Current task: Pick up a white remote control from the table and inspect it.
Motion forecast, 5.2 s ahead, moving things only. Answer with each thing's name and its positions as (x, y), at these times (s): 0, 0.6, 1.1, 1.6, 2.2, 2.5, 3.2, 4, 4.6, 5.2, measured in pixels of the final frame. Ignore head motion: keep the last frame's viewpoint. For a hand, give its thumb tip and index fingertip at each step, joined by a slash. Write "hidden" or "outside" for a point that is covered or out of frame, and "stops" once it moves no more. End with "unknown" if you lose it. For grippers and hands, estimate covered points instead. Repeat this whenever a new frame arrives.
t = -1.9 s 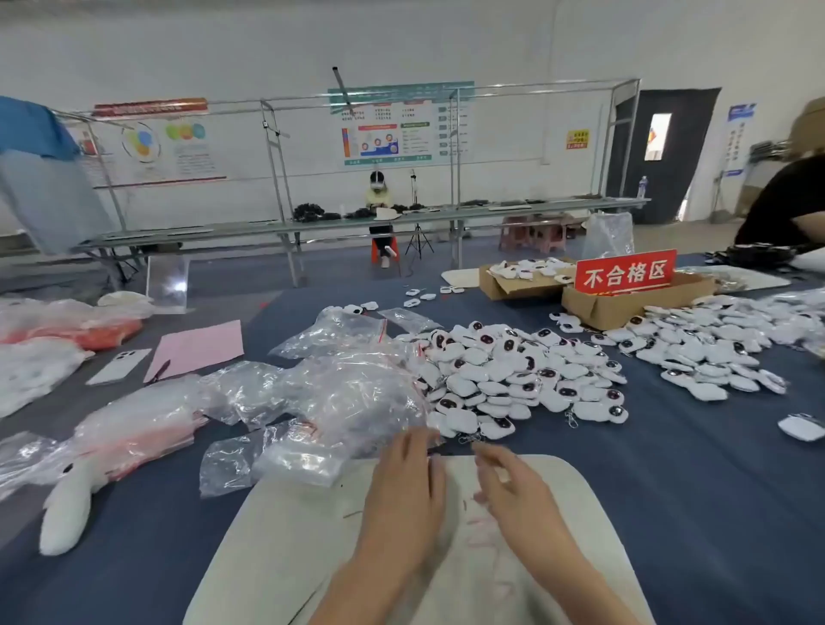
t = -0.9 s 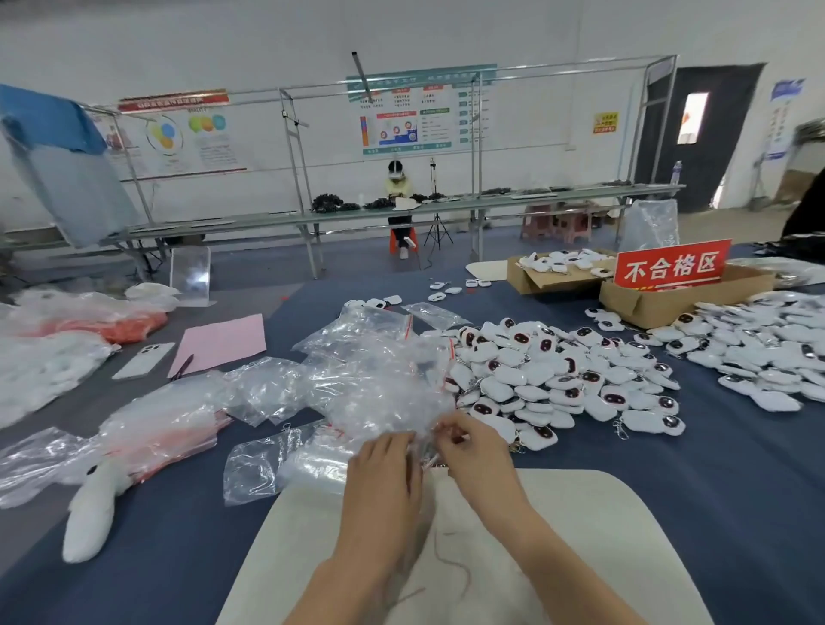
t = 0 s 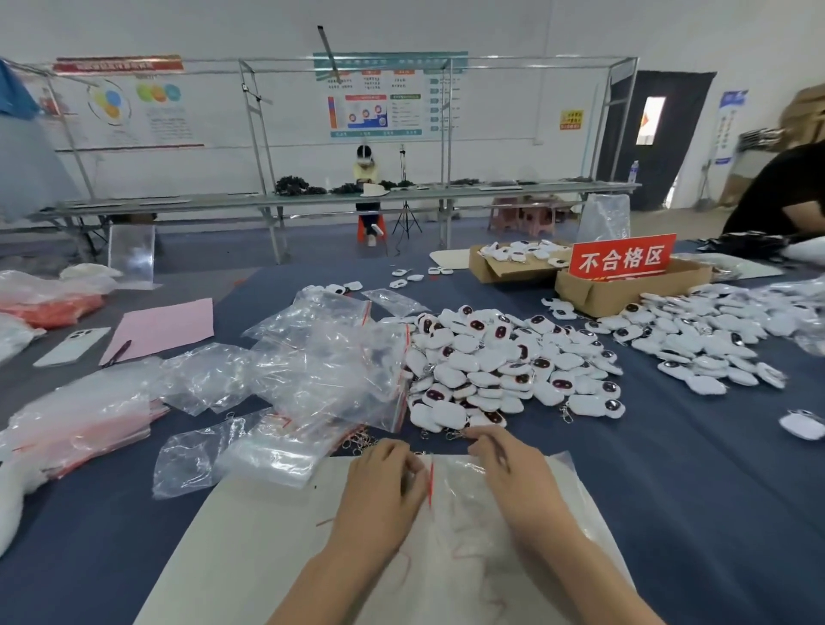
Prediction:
clear zip bag with red seal: (500, 528) (498, 508) stops
white keychain remote control: (447, 414) (441, 414) (416, 406) (416, 407) (414, 420) (421, 415) (421, 413) (401, 415) (385, 395) (448, 388)
left hand: (425, 465)/(421, 467) (431, 421)/(426, 394) (408, 405)/(414, 417) (415, 410)/(428, 397) (405, 414)/(422, 409) (419, 409)/(428, 396) (421, 419)/(425, 390) (414, 425)/(402, 414) (398, 399)/(393, 383) (401, 399)/(405, 390)
right hand: (482, 438)/(463, 435) (464, 403)/(448, 395) (426, 409)/(425, 397) (426, 407)/(421, 399) (419, 417)/(419, 411) (427, 411)/(426, 410) (430, 408)/(426, 407) (416, 423)/(414, 397) (437, 404)/(429, 400) (448, 386)/(446, 374)

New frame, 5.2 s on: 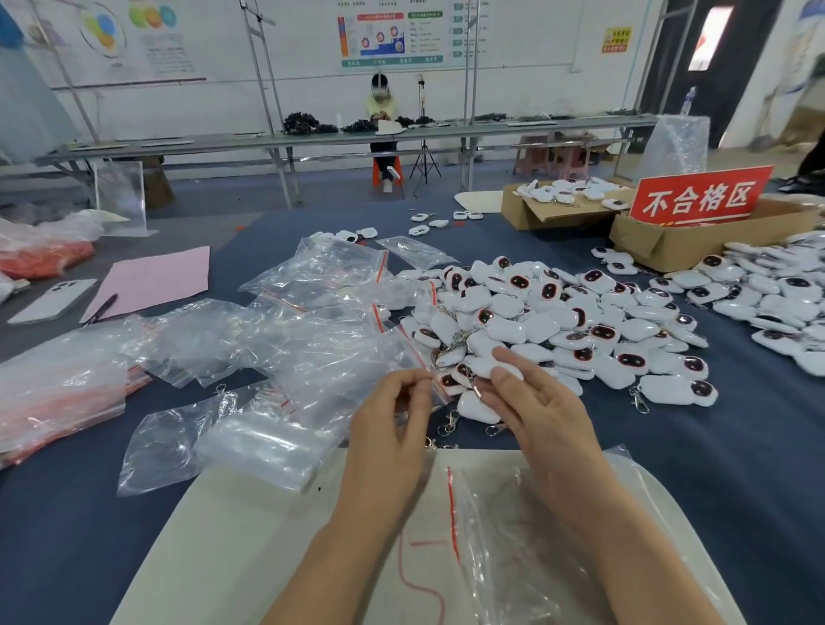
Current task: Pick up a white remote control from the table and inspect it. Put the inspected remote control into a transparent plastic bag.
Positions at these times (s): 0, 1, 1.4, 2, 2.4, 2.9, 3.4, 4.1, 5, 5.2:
clear zip bag with red seal: (552, 539) (552, 539) (552, 539) (552, 539) (560, 562) (582, 572) (548, 547) stops
white keychain remote control: (492, 369) (479, 381) (458, 384) (430, 415) (467, 531) (551, 596) stops
white keychain remote control: (477, 407) (477, 407) (477, 407) (477, 407) (477, 407) (477, 407) (483, 407) (453, 385) (446, 391) (445, 400)
left hand: (429, 382)/(434, 371) (424, 386)/(444, 377) (445, 390)/(451, 369) (415, 418)/(420, 425) (446, 517)/(440, 519) (485, 516)/(493, 559) (441, 444)/(461, 436) (441, 390)/(446, 377) (438, 393)/(449, 382) (436, 393)/(450, 383)
right hand: (494, 368)/(489, 349) (496, 368)/(481, 395) (464, 401)/(453, 376) (516, 399)/(487, 376) (496, 468)/(465, 451) (506, 458)/(470, 454) (488, 412)/(483, 384) (453, 401)/(448, 388) (451, 394)/(437, 380) (456, 392)/(440, 398)

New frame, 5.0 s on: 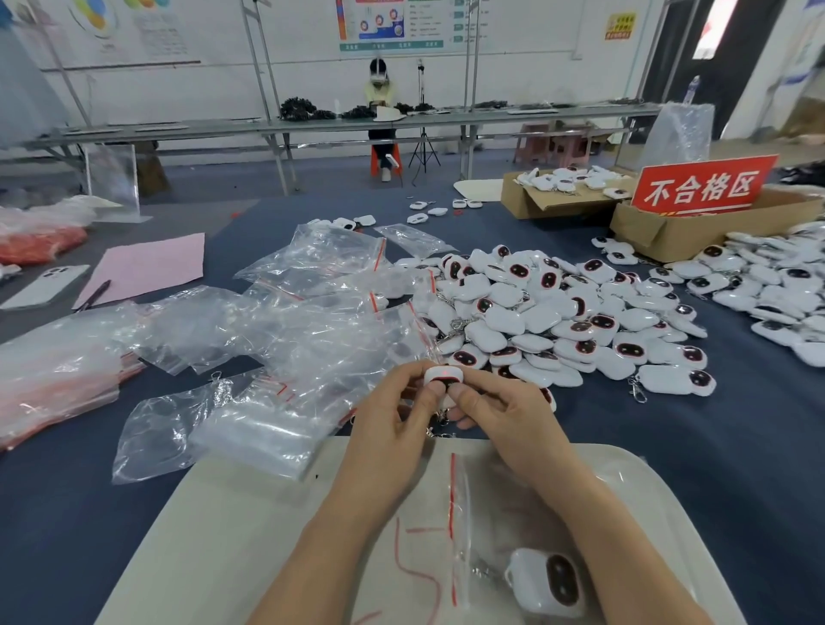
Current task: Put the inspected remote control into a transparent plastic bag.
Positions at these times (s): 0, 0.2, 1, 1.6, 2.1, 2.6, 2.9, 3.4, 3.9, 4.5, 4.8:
white keychain remote control: (443, 379) (442, 389) (448, 387) (430, 379) (433, 388) (445, 378) (445, 378) (430, 367) (473, 362) (466, 366) (454, 369)
left hand: (436, 381)/(447, 370) (434, 381)/(448, 371) (447, 396)/(449, 357) (434, 396)/(424, 379) (442, 405)/(423, 391) (446, 391)/(452, 367) (443, 382)/(454, 373) (425, 378)/(421, 362) (433, 382)/(456, 369) (422, 372)/(437, 369) (414, 373)/(429, 391)
right hand: (448, 383)/(435, 367) (454, 380)/(438, 386) (460, 378)/(445, 389) (435, 391)/(431, 359) (456, 396)/(441, 371) (501, 364)/(479, 358) (504, 366)/(481, 354) (450, 388)/(444, 356) (486, 347)/(457, 359) (476, 364)/(464, 342) (477, 361)/(448, 362)

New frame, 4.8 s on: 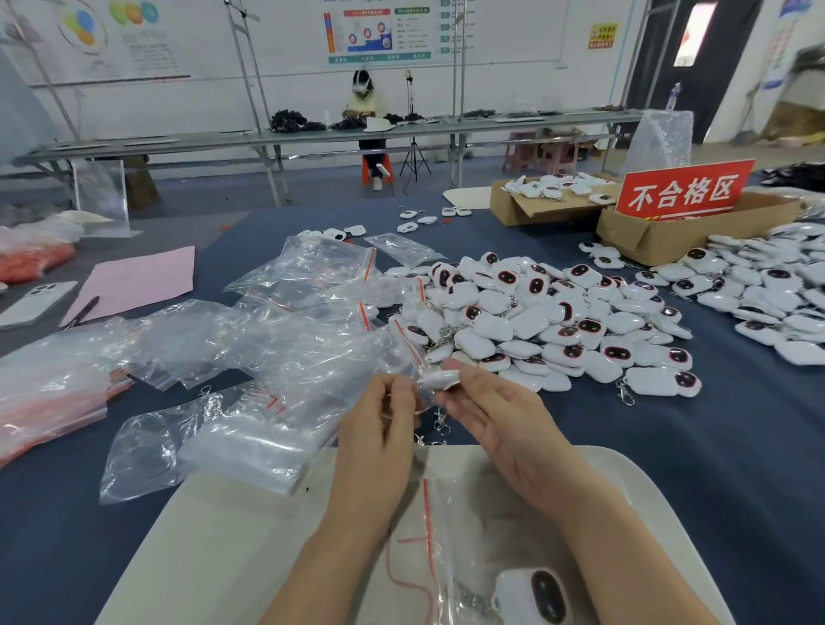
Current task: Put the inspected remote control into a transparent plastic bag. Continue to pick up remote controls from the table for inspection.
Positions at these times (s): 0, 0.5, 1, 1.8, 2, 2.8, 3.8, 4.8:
clear zip bag with red seal: (520, 554) (520, 554) (520, 554) (563, 583) (546, 565) (502, 548) stops
white keychain remote control: (440, 379) (449, 388) (387, 459) (532, 584) stops
white keychain remote control: (530, 407) (530, 407) (530, 407) (530, 407) (530, 407) (514, 410) (442, 400) (439, 406)
left hand: (403, 383)/(418, 401) (405, 382)/(419, 404) (371, 441)/(398, 460) (453, 544)/(480, 563) (443, 513)/(446, 543) (399, 407)/(420, 393) (436, 407)/(436, 386) (438, 405)/(447, 395)
right hand: (465, 369)/(437, 371) (462, 363)/(446, 387) (481, 392)/(459, 380) (489, 468)/(467, 446) (489, 464)/(470, 443) (493, 408)/(524, 360) (449, 420)/(439, 382) (446, 403)/(440, 393)

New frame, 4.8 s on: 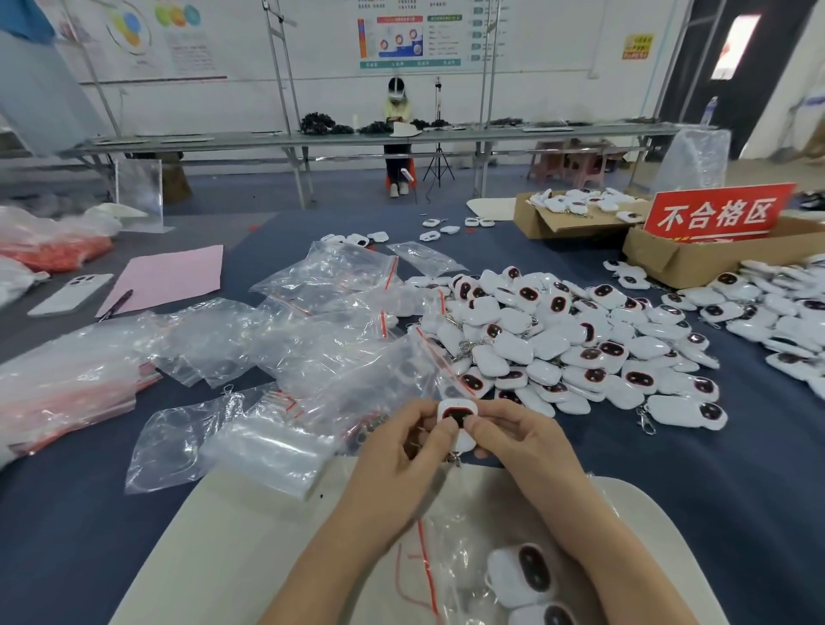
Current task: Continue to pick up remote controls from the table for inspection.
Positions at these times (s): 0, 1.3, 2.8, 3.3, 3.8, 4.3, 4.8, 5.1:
white keychain remote control: (456, 423) (448, 412) (421, 413) (428, 432) (431, 409) (414, 407) (362, 465) (398, 581)
left hand: (456, 422)/(465, 412) (447, 427)/(446, 408) (438, 418)/(437, 408) (423, 397)/(445, 405) (423, 394)/(455, 416) (428, 396)/(433, 403) (361, 457)/(386, 469) (380, 574)/(416, 559)
right hand: (464, 420)/(458, 410) (461, 428)/(454, 404) (478, 404)/(465, 409) (493, 410)/(473, 399) (464, 423)/(450, 408) (483, 404)/(472, 389) (480, 449)/(443, 445) (455, 514)/(413, 544)

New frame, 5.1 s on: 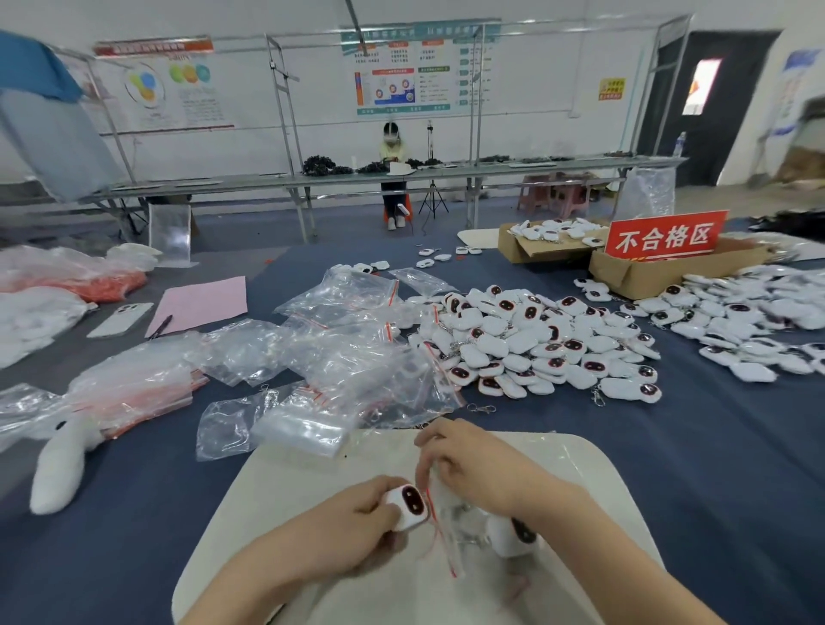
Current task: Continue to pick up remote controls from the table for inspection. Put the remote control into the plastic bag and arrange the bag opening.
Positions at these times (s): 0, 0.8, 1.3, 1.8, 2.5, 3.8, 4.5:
clear zip bag with red seal: (500, 522) (503, 502) (484, 508) stops
white keychain remote control: (406, 506) (454, 479) (481, 464) stops
white keychain remote control: hidden hidden hidden hidden (427, 404) (432, 379) (438, 378)
left hand: (393, 497)/(418, 488) (422, 466)/(424, 495) (424, 413)/(436, 404) (401, 395)/(406, 381) (432, 400)/(430, 376) (428, 374)/(437, 370) (437, 382)/(442, 368)
right hand: (447, 461)/(417, 484) (446, 442)/(423, 449) (477, 387)/(476, 377) (457, 384)/(463, 360) (441, 412)/(437, 394) (437, 388)/(431, 387) (442, 392)/(434, 382)

